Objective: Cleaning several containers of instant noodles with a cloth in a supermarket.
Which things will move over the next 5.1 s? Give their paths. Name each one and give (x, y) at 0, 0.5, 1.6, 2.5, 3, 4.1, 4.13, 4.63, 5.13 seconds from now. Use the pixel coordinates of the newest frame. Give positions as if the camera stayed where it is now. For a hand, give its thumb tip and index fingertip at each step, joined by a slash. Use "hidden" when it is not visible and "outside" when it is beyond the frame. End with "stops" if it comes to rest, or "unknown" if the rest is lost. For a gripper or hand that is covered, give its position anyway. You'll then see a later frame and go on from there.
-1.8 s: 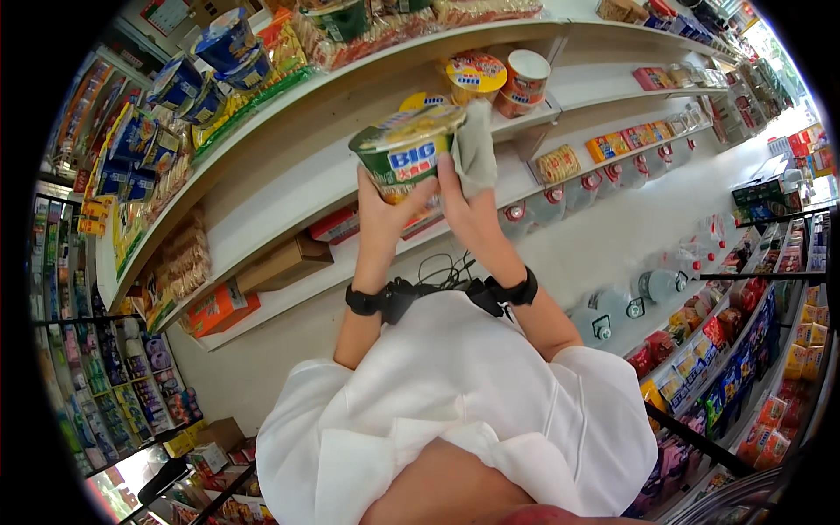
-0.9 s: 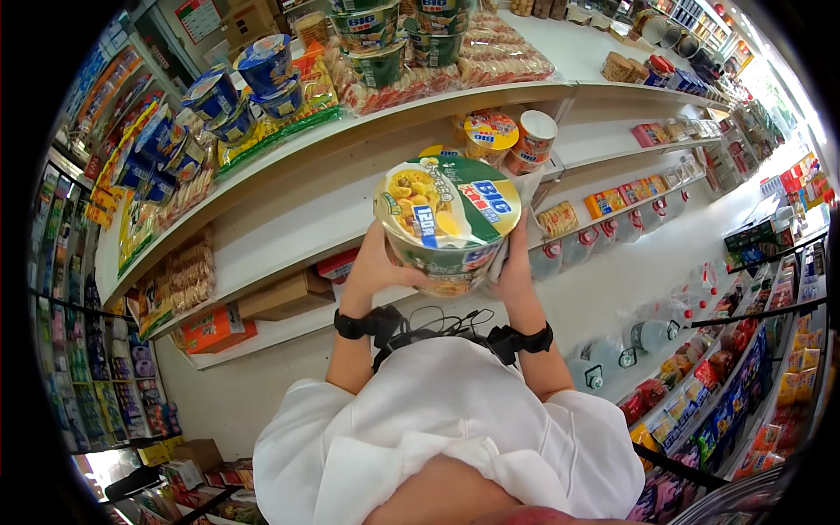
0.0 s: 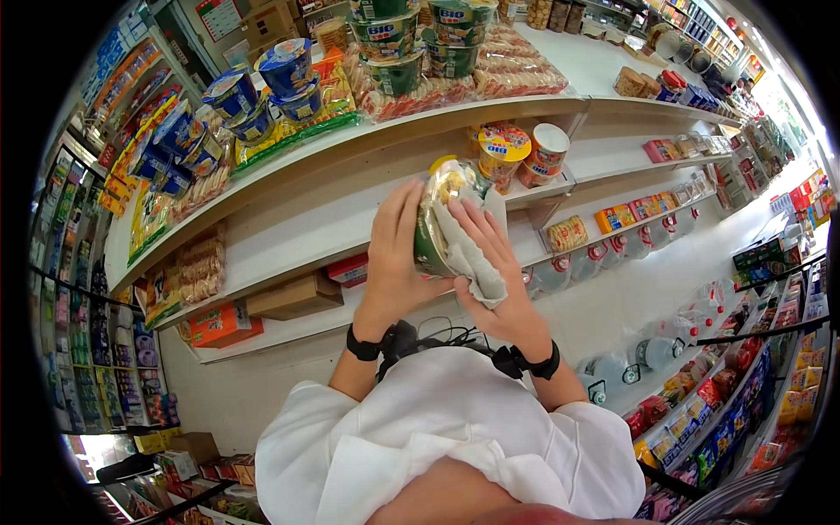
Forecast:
green instant noodle bowl: (441, 220) (465, 223) (462, 240) (440, 208) (464, 200) (415, 226) (408, 225) (346, 221) (355, 203)
grey cleaning cloth: (475, 243) (532, 201) (538, 222) (461, 230) (526, 216) (494, 222) (487, 224) (361, 238) (449, 218)
left hand: (458, 270)/(422, 186) (484, 279)/(433, 200) (428, 258)/(431, 210) (404, 209)/(452, 209) (414, 196)/(467, 194) (424, 251)/(398, 206) (417, 244)/(395, 207) (323, 230)/(360, 213) (349, 211)/(361, 195)
right hand: (457, 273)/(455, 219) (535, 206)/(511, 187) (526, 229)/(512, 208) (454, 263)/(441, 231) (532, 217)/(515, 205) (480, 221)/(466, 209) (473, 221)/(462, 209) (364, 262)/(369, 217) (461, 221)/(452, 214)

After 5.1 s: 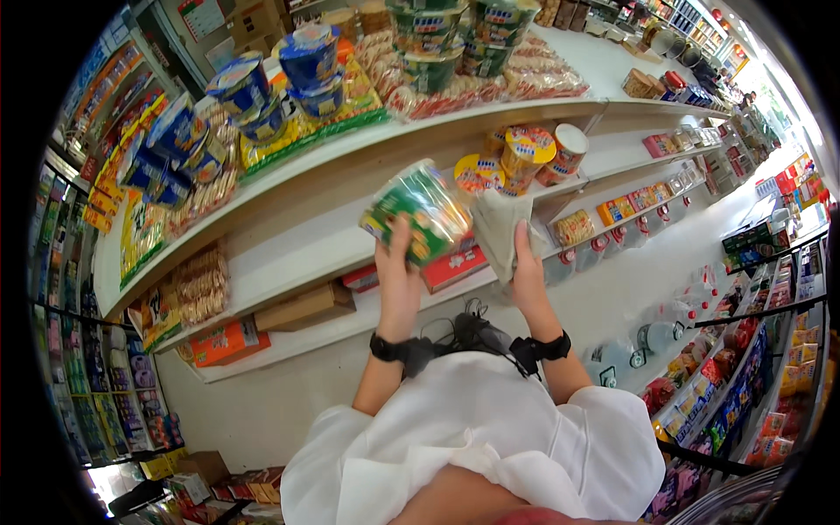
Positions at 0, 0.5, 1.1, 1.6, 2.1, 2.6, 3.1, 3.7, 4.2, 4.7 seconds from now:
green instant noodle bowl: (417, 214) (552, 122) outside outside outside outside outside hidden hidden hidden
grey cleaning cloth: (500, 226) (583, 183) (569, 5) (546, 1) (591, 47) (533, 210) (498, 209) (494, 177) (518, 174) (589, 217)
yellow instant noodle bowl: (479, 176) (479, 176) (479, 176) (479, 176) (479, 176) (479, 176) (474, 178) (458, 195) (474, 188) (558, 197)
left hand: (405, 222)/(409, 203) (543, 183)/(502, 100) (535, 2)/outside outside (531, 15)/outside (473, 200)/(447, 181) (479, 202)/(467, 174) (445, 195)/(435, 177) (463, 194)/(435, 178) (536, 204)/(505, 178)
right hand: (517, 229)/(500, 221) (537, 196)/(539, 162) (539, 6)/outside (529, 9)/(530, 3) (580, 46)/(576, 42) (526, 211)/(521, 210) (498, 196)/(493, 197) (488, 172)/(479, 179) (516, 170)/(500, 171) (594, 195)/(566, 188)

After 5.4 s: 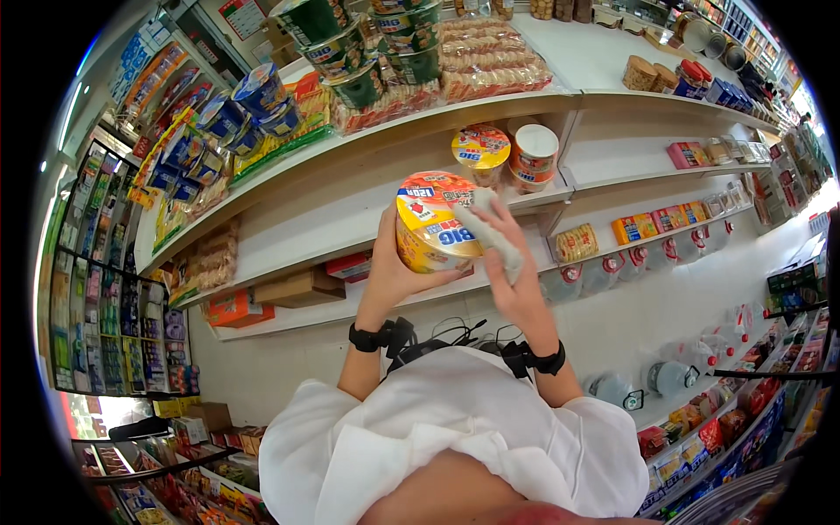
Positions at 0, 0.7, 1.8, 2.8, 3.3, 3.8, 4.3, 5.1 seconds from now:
grey cleaning cloth: (491, 232) (451, 211) (384, 254) (439, 259) (417, 273) (371, 314) (380, 277) (548, 125)
yellow instant noodle bowl: (437, 223) (394, 246) (374, 234) (382, 240) (358, 256) (323, 266) (330, 271) (499, 91)
left hand: (457, 276)/(418, 201) (407, 295)/(365, 223) (345, 235)/(383, 225) (385, 273)/(350, 221) (353, 288)/(331, 239) (336, 319)/(315, 265) (315, 286)/(329, 250) (481, 137)/(461, 79)
right hand: (493, 246)/(489, 207) (448, 214)/(440, 207) (385, 289)/(370, 261) (436, 240)/(433, 222) (414, 247)/(404, 232) (376, 270)/(356, 268) (361, 270)/(376, 242) (498, 138)/(523, 101)

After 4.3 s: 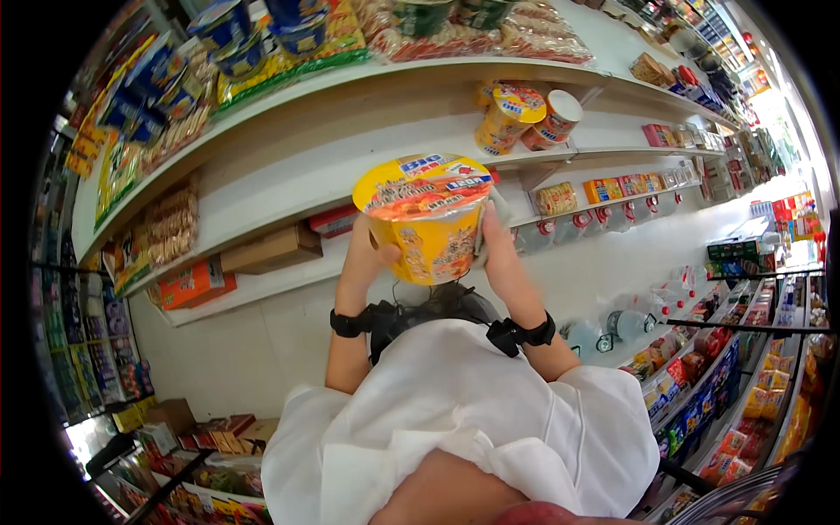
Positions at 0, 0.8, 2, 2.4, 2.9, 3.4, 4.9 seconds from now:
grey cleaning cloth: (492, 223) (606, 104) (567, 104) (557, 134) (548, 159) (532, 139) (564, 159)
yellow instant noodle bowl: (425, 217) (578, 65) (558, 25) stops
yellow instant noodle bowl: (513, 112) (513, 112) (513, 112) (513, 112) (513, 112) (515, 108) (526, 137)
left hand: (390, 237)/(385, 194) (552, 98)/(541, 42) (648, 121)/(630, 108) (544, 170)/(543, 153) (504, 139)/(476, 106) (508, 134)/(499, 99) (503, 156)/(466, 113)
right hand: (480, 215)/(472, 185) (571, 105)/(585, 77) (566, 97)/(569, 88) (558, 126)/(558, 120) (545, 141)/(540, 141) (526, 127)/(519, 126) (575, 144)/(549, 130)

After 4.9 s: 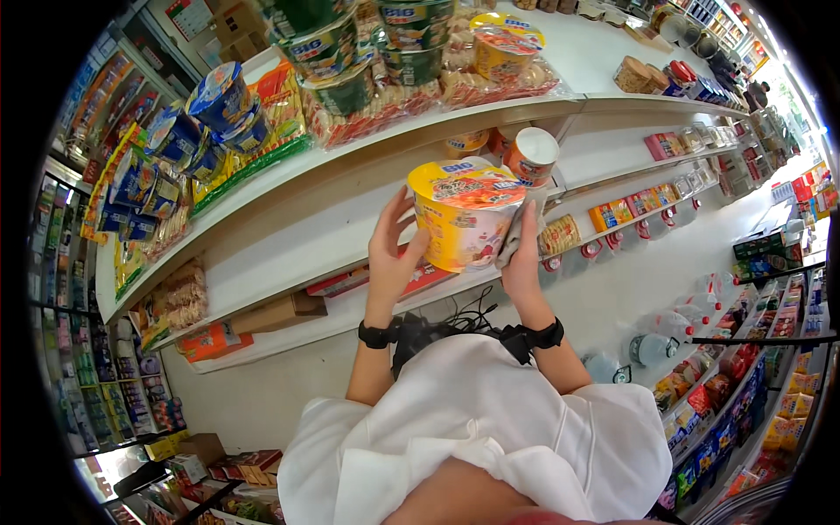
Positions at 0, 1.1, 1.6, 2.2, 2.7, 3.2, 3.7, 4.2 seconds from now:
grey cleaning cloth: (520, 226) (572, 255) (509, 278) (445, 329) (570, 266) (648, 269) (620, 272) (614, 161)
yellow instant noodle bowl: (465, 214) (569, 308) (455, 310) (430, 287) (525, 270) (646, 265) (623, 245) (588, 99)
left hand: (437, 244)/(402, 193) (555, 337)/(559, 264) (460, 312)/(434, 284) (391, 291)/(432, 271) (473, 262)/(521, 245) (638, 297)/(610, 234) (621, 279)/(593, 213) (586, 155)/(543, 75)
right hand: (529, 208)/(502, 191) (572, 263)/(561, 231) (506, 295)/(497, 263) (442, 367)/(423, 343) (589, 273)/(563, 248) (663, 261)/(639, 240) (630, 236)/(605, 223) (622, 136)/(599, 125)

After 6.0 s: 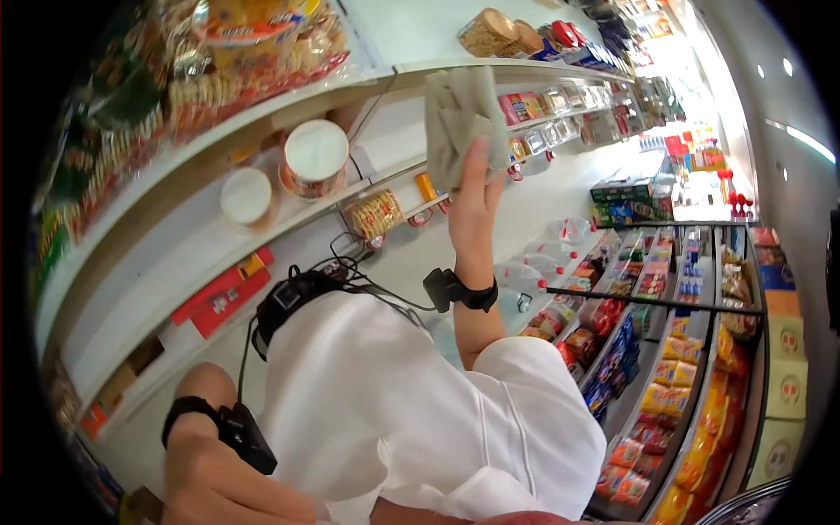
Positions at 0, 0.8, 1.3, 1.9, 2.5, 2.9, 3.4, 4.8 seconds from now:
grey cleaning cloth: (462, 125) (504, 233) (478, 266) (408, 295) (401, 284) (409, 266) (390, 254) (285, 309)
left hand: outside outside outside outside outside outside (321, 489)/(329, 498) (226, 324)/(230, 319)
right hand: (480, 143)/(476, 116) (528, 249)/(512, 216) (507, 285)/(492, 240) (439, 321)/(427, 266) (427, 316)/(424, 267) (442, 294)/(435, 252) (417, 271)/(410, 233) (288, 299)/(284, 285)

